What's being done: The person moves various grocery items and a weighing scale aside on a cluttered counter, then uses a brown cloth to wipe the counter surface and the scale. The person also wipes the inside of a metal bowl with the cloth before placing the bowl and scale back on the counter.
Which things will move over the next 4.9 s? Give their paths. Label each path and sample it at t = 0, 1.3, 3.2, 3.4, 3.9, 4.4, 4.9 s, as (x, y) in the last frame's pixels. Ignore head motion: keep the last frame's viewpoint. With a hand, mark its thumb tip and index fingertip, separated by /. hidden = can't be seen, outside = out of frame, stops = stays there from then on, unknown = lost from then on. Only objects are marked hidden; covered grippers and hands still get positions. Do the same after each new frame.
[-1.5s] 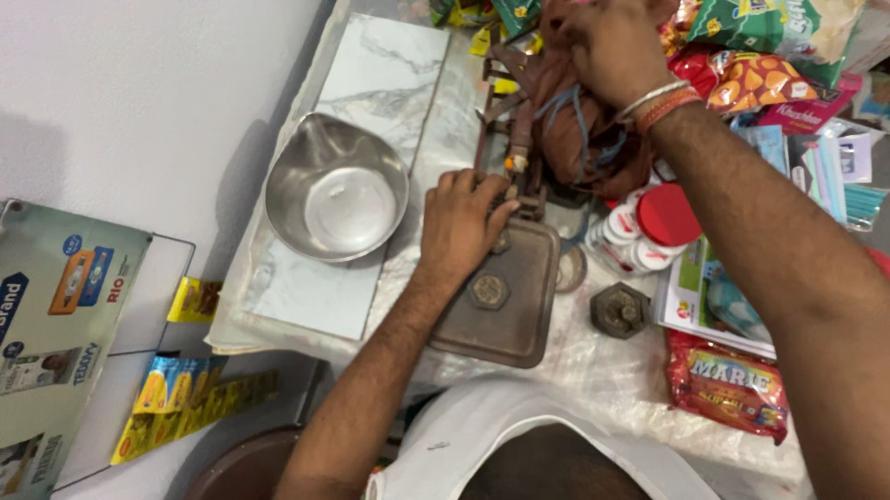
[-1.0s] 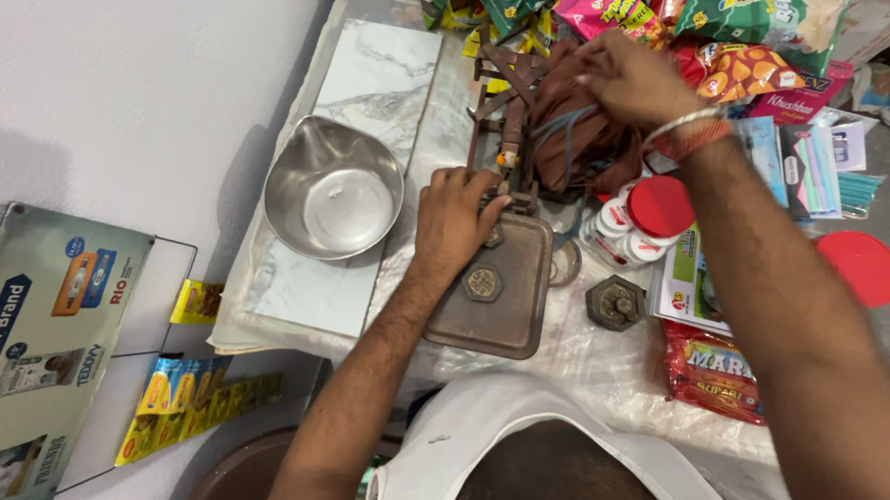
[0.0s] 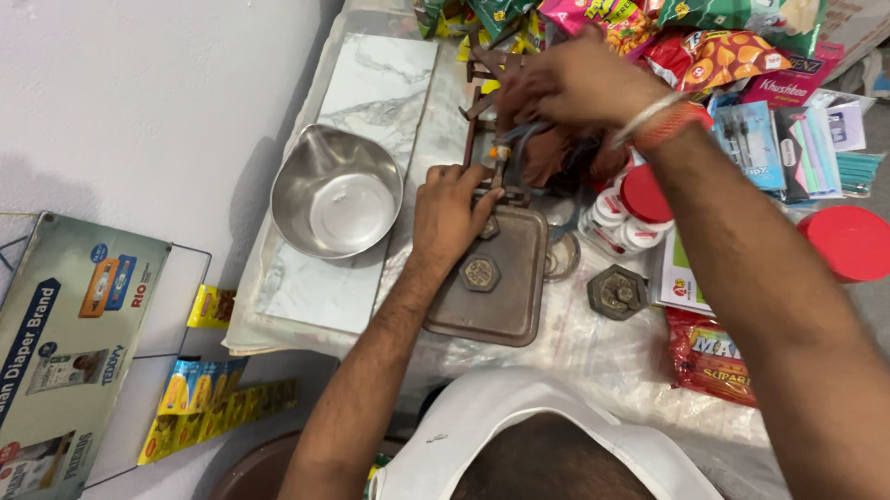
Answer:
brown cloth: (563, 146) (600, 135) (348, 34) (420, 98) (443, 113) (451, 101) (433, 160)
left hand: (498, 194)/(485, 175) (503, 199)/(493, 184) (389, 51)/(395, 58) (439, 138)/(441, 136) (477, 134)/(480, 133) (480, 115)/(490, 120) (461, 174)/(468, 188)
right hand: (539, 110)/(514, 94) (534, 105)/(554, 101) unknown

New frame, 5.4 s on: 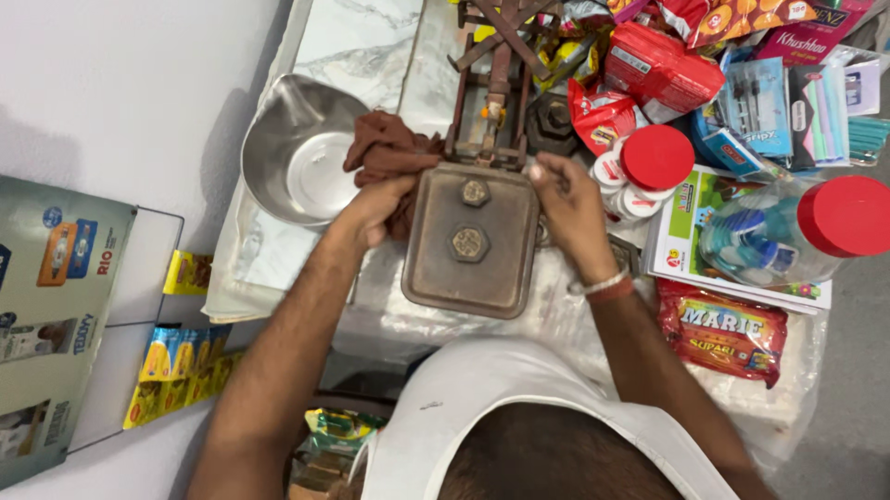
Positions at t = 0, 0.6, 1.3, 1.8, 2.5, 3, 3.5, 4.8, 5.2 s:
brown cloth: (392, 153) (408, 151) (415, 176) (416, 237) (413, 198) (419, 197) (445, 98) (417, 200) (372, 244)
rusty metal weighing scale: (480, 169) (493, 176) (491, 178) (494, 177) (493, 168) (498, 161) (506, 159) (494, 177) (497, 179)
left hand: (424, 175)/(440, 180) (444, 203)/(449, 193) (437, 216)/(441, 182) (432, 285)/(438, 226) (437, 221)/(437, 167) (451, 223)/(450, 200) (472, 105)/(481, 109) (443, 204)/(450, 195) (394, 246)/(410, 240)
right hand: (534, 172)/(538, 158) (544, 220)/(532, 218) (544, 212)/(531, 210) (550, 209)/(536, 210) (550, 202)/(536, 204) (556, 201)/(543, 202) (561, 203)/(549, 204) (515, 175)/(534, 149) (564, 184)/(558, 169)

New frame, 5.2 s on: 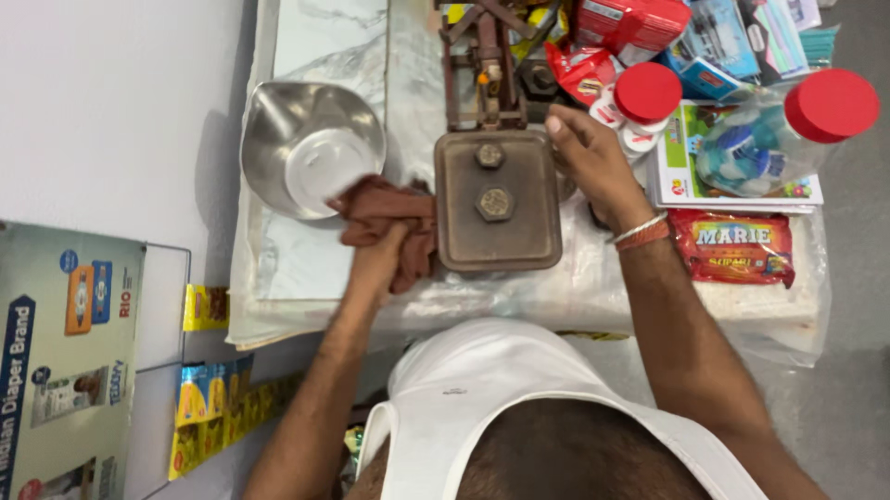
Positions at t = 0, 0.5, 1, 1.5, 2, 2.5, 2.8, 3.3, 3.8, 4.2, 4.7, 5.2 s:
brown cloth: (389, 222) (585, 122) (673, 166) (597, 198) (591, 178) (541, 200) (513, 197) (507, 227) (505, 186) (495, 94) (480, 95) (482, 71)
rusty metal weighing scale: (491, 136) (491, 136) (491, 136) (474, 151) (467, 131) (444, 159) (447, 167) (440, 170) (440, 164) (440, 159) (438, 152) (448, 154)
left hand: (410, 218)/(423, 212) (589, 127)/(585, 141) (422, 114)/(410, 108) (447, 120)/(467, 137) (435, 104)/(457, 119) (420, 122)/(438, 139) (422, 124)/(438, 142) (415, 123)/(431, 142) (416, 120)/(434, 138) (414, 118)/(433, 137) (412, 116)/(431, 137) (422, 121)/(441, 141)
right hand: (554, 123)/(545, 114) (572, 153)/(628, 75) (660, 195)/(680, 157) (599, 218)/(622, 174) (593, 199)/(610, 159) (534, 243)/(565, 166) (498, 244)/(497, 189) (492, 272)/(492, 212) (500, 200)/(489, 178) (488, 117)/(476, 95) (482, 119)/(476, 93) (487, 52)/(474, 31)

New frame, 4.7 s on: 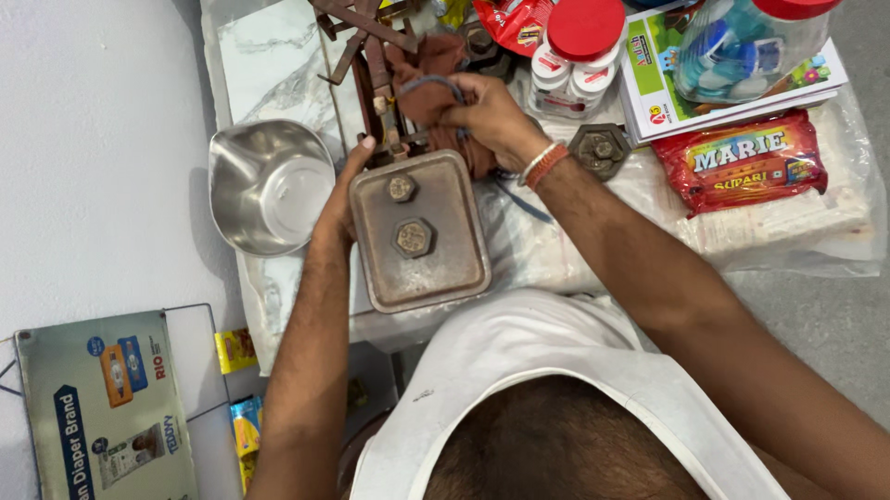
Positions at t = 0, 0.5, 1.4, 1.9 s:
brown cloth: (434, 97) (443, 72) (461, 101) (470, 110)
rusty metal weighing scale: (403, 164) (417, 163) (421, 157) (423, 158)
left hand: (367, 139)/(401, 151) (382, 140)/(416, 151) (389, 135)/(425, 148) (390, 136)/(427, 149)
right hand: (442, 119)/(431, 97) (441, 53)/(424, 38) (456, 93)/(454, 108) (471, 133)/(463, 106)

